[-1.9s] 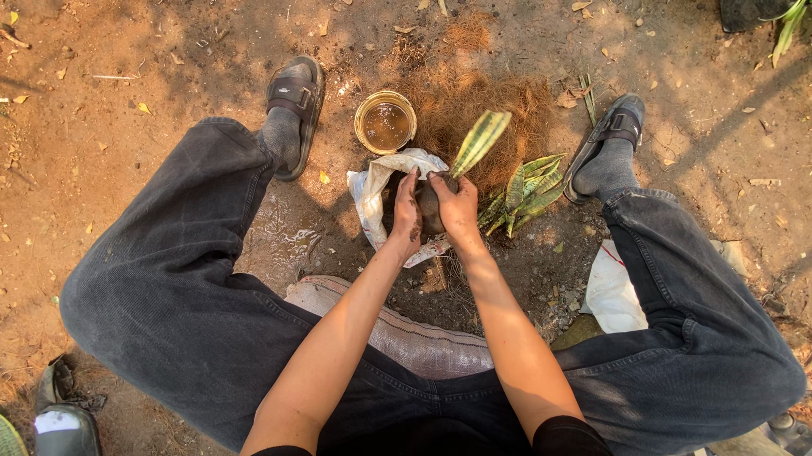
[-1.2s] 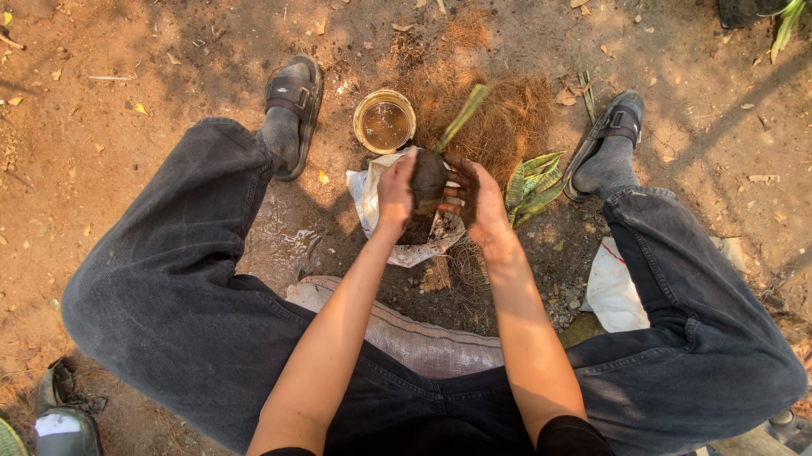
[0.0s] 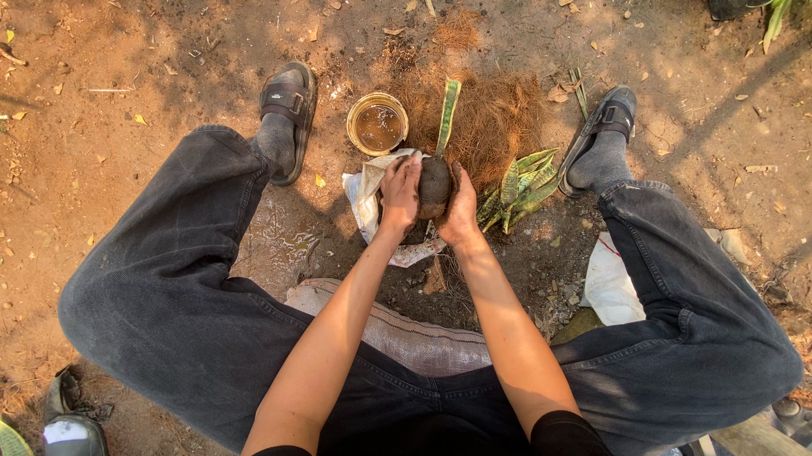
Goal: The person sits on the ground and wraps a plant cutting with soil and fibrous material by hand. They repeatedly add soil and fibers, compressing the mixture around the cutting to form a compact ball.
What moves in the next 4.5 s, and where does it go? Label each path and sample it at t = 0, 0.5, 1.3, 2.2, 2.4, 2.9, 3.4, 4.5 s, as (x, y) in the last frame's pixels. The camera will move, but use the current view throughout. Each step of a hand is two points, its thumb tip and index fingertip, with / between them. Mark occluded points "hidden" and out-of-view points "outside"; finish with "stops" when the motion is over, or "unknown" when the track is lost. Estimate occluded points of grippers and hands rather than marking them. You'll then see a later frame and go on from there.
soil ball with striped leaf cutting: (433, 186) (412, 190) (412, 190) (412, 196) (414, 198) (420, 194) (421, 195) (430, 202)
clump of brown coconut fiber: hidden hidden hidden (474, 150) (490, 141) (466, 193) (422, 195) (424, 202)
left hand: (410, 156)/(419, 154) (384, 161)/(408, 166) (386, 164)/(407, 164) (378, 170)/(397, 162) (383, 169)/(407, 167) (387, 165)/(398, 151) (405, 157)/(434, 164) (405, 158)/(446, 178)
right hand: (457, 173)/(435, 171) (445, 165)/(436, 163) (437, 151)/(428, 130) (482, 153)/(487, 124) (514, 160)/(522, 131) (481, 197)/(479, 179) (410, 223)/(415, 188) (423, 222)/(416, 202)

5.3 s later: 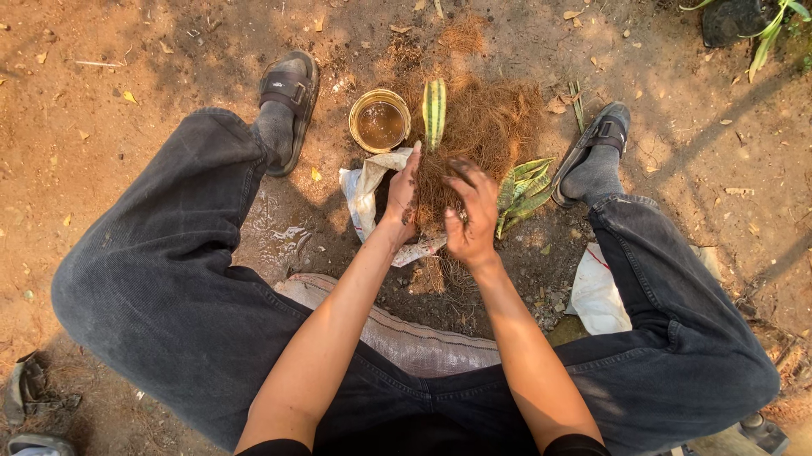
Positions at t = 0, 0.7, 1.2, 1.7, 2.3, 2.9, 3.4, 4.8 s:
soil ball with striped leaf cutting: (434, 185) (444, 186) (441, 188) (434, 185) (440, 188) (454, 182) (472, 173) (434, 179)
clump of brown coconut fiber: (434, 187) (439, 184) (438, 190) (434, 188) (434, 187) (455, 188) (476, 167) (406, 193)
left hand: (414, 149)/(434, 171) (426, 161)/(438, 155) (418, 149)/(430, 180) (410, 152)/(428, 167) (422, 161)/(441, 170) (425, 159)/(422, 145) (479, 188)/(470, 163) (405, 159)/(438, 158)
right hand: (449, 208)/(446, 182) (436, 195)/(442, 172) (453, 197)/(454, 168) (466, 186)/(461, 157) (427, 199)/(427, 173) (483, 175)/(456, 152) (475, 174)/(476, 150) (423, 198)/(442, 157)

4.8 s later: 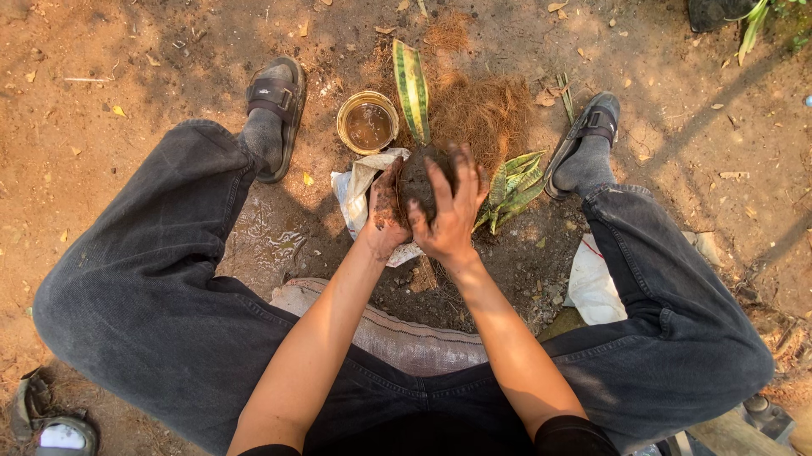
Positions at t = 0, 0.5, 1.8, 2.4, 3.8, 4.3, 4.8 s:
clump of brown coconut fiber: hidden hidden (505, 121) (507, 123) (522, 118) (500, 110) (548, 104)
left hand: (396, 163)/(428, 161) (391, 165)/(412, 150) (371, 176)/(409, 163) (376, 171)/(410, 161) (370, 176)/(407, 163) (378, 169)/(409, 156) (369, 174)/(405, 159)
right hand: (413, 201)/(430, 160) (416, 194)/(435, 161) (522, 128)/(522, 119) (537, 114)/(526, 109) (552, 121)/(545, 116) (502, 124)/(502, 111) (558, 96)/(546, 94)

